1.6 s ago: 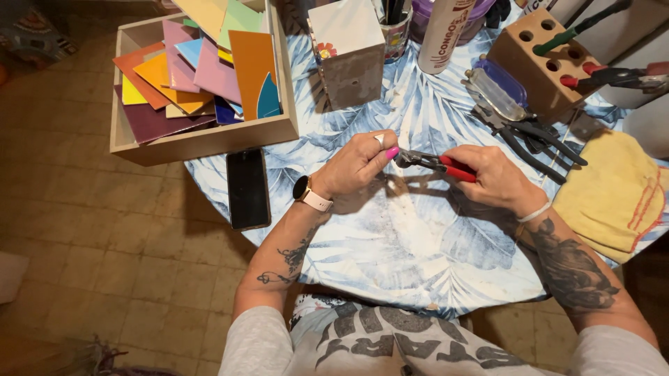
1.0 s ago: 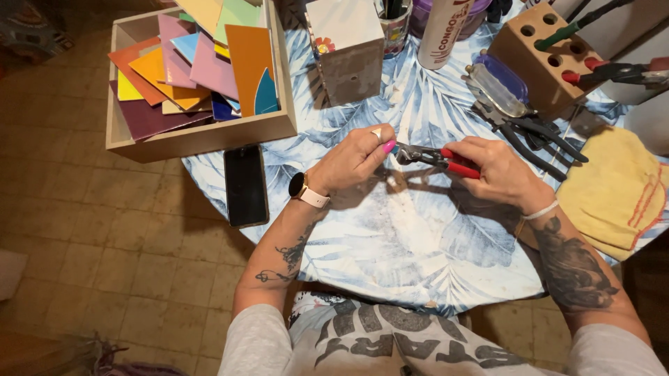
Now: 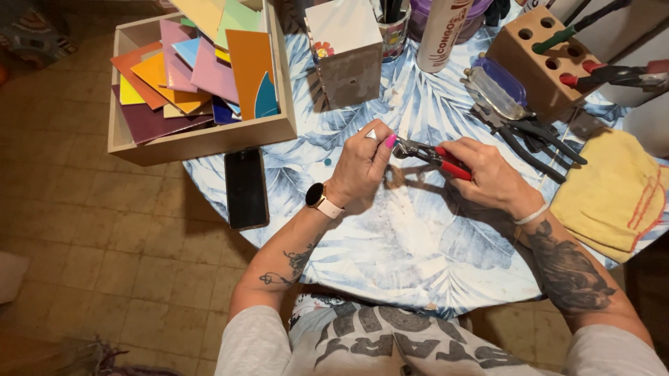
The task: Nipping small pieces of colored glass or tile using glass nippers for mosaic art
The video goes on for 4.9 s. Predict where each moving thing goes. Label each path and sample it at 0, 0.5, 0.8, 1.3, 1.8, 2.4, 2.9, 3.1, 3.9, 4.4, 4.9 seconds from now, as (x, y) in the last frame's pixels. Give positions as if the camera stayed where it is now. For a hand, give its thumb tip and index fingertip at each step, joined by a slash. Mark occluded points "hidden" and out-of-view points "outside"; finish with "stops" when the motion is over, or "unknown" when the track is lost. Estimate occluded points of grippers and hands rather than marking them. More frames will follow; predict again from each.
small rounded teal tile piece: (396, 143) (392, 147) (396, 144) (395, 145) (397, 149) (401, 155) (399, 158) (397, 161) (399, 146) stops
left hand: (391, 137)/(389, 149) (389, 137)/(386, 154) (391, 138)/(388, 153) (389, 139)/(388, 156) (394, 143)/(388, 157) (398, 149)/(391, 161) (393, 152)/(394, 162) (393, 156)/(395, 163) (394, 141)/(391, 157) stops

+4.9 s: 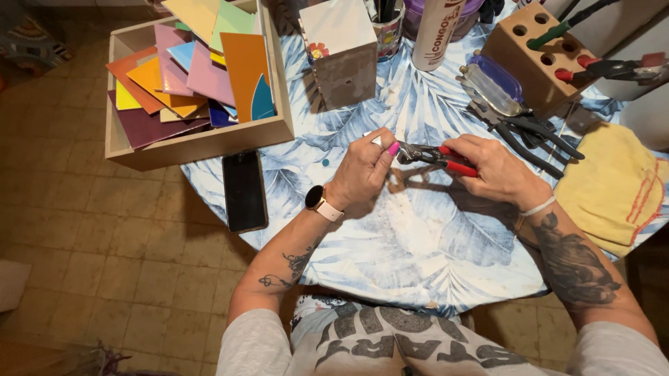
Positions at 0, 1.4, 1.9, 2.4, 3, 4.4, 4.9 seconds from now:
small rounded teal tile piece: (399, 149) (399, 145) (398, 147) (399, 147) (398, 150) (394, 166) (393, 161)
left hand: (394, 144)/(387, 160) (394, 142)/(393, 154) (393, 142)/(393, 155) (393, 142)/(392, 157) (394, 144)/(391, 157) (390, 161)/(395, 168) (388, 153)/(391, 167)

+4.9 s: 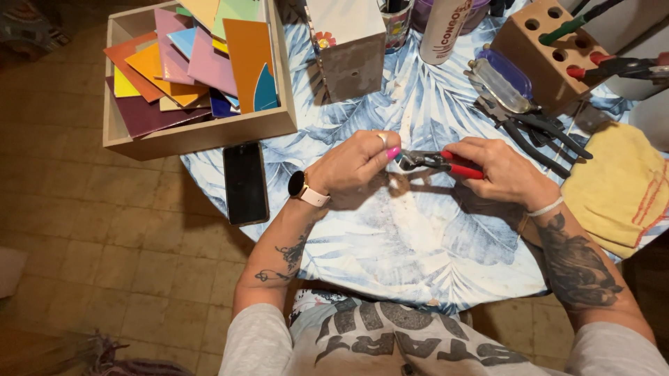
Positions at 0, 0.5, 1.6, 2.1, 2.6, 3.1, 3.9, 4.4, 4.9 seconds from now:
small rounded teal tile piece: (399, 157) (404, 142) (403, 150) (402, 152) (401, 147) (401, 151) (404, 142) stops
left hand: (394, 148)/(396, 162) (399, 136)/(399, 149) (401, 143)/(395, 155) (402, 145)/(393, 156) (399, 139)/(394, 152) (399, 145)/(394, 156) (399, 135)/(398, 149) stops

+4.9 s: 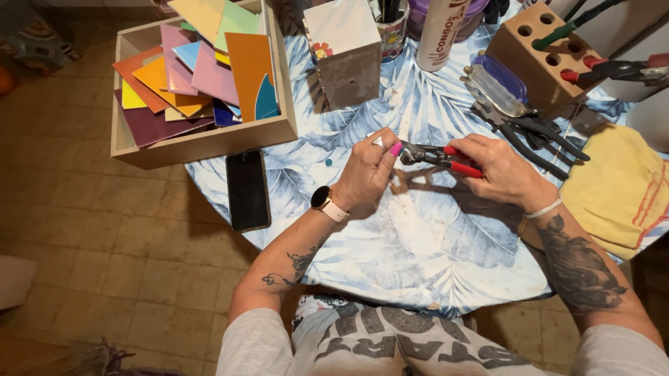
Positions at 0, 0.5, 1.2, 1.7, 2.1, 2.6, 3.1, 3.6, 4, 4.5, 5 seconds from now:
red-handled tile nippers: (438, 157) (439, 157) (439, 161) (437, 162) (437, 162) (496, 152) (502, 142) (508, 143) (513, 143) (509, 136) (540, 145)
small rounded teal tile piece: (401, 150) (401, 152) (400, 157) (399, 158) (398, 158) (366, 162) (339, 165) (315, 168) (319, 166) (326, 165) (326, 165)
left hand: (396, 144)/(396, 157) (396, 146)/(396, 159) (397, 150)/(392, 161) (396, 151)/(391, 161) (395, 151)/(392, 163) (335, 173)/(324, 180) (306, 165)/(305, 165) (308, 183)/(300, 175) (315, 196)/(312, 170) (351, 223)/(306, 175) (441, 221)/(393, 172)
right hand: (462, 176)/(445, 148) (462, 177)/(445, 149) (465, 179)/(445, 150) (464, 178)/(445, 151) (462, 178)/(446, 155) (482, 192)/(469, 179) (477, 195)/(464, 170) (482, 189)/(469, 166) (492, 195)/(473, 167) (478, 189)/(467, 165) (498, 203)/(485, 173)

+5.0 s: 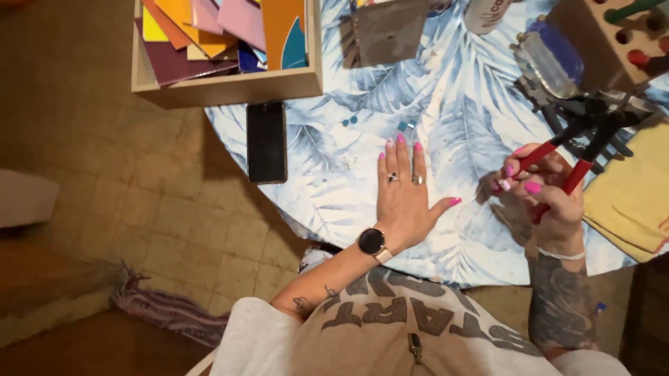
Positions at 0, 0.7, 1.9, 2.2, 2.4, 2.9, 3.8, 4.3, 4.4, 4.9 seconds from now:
red-handled tile nippers: (583, 134) (595, 140) (507, 105) (488, 112) (482, 114) (482, 114) (483, 120) (480, 122) stops
small square teal tile piece: (403, 126) hidden (440, 85) (443, 86) (445, 92) (447, 95) (448, 102) (447, 105) stops
left hand: (459, 198)/(418, 143) (427, 145)/(428, 118) (444, 89)/(443, 81) (442, 89)/(442, 83) (440, 86)/(442, 83) (447, 90)/(446, 84) (444, 97)/(444, 108) (445, 101)/(440, 116) stops
right hand: (523, 189)/(517, 156) (534, 194)/(525, 162) (508, 129)/(514, 103) (505, 145)/(506, 109) (504, 148)/(502, 112) (500, 148)/(499, 112) (502, 151)/(497, 117) (495, 155)/(490, 121) (495, 154)/(491, 123) (497, 155)/(488, 118)

